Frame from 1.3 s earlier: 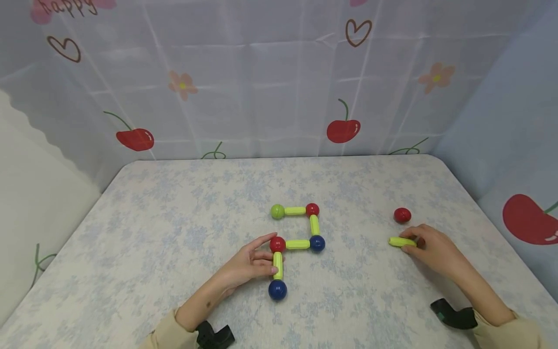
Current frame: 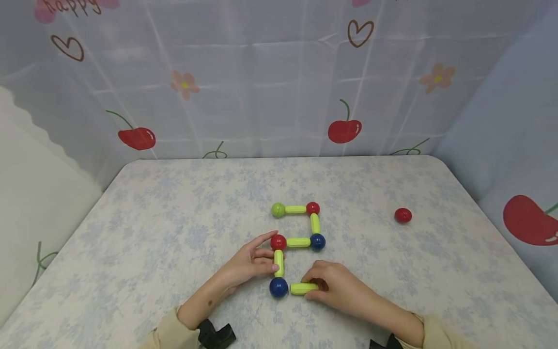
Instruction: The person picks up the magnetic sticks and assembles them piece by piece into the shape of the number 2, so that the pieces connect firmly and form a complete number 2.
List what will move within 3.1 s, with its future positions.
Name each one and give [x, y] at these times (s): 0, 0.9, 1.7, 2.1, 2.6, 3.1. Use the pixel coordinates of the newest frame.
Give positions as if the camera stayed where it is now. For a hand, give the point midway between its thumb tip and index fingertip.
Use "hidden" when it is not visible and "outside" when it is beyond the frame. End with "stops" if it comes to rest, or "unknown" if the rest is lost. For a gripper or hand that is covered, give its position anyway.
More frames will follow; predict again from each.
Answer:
red magnetic ball: [403, 215] [403, 215] [403, 215] [402, 216] [351, 258] [326, 286]
left hand: [280, 249] [289, 287] stops
right hand: [304, 291] [303, 290] [369, 221] [398, 216] [347, 258] [324, 287]

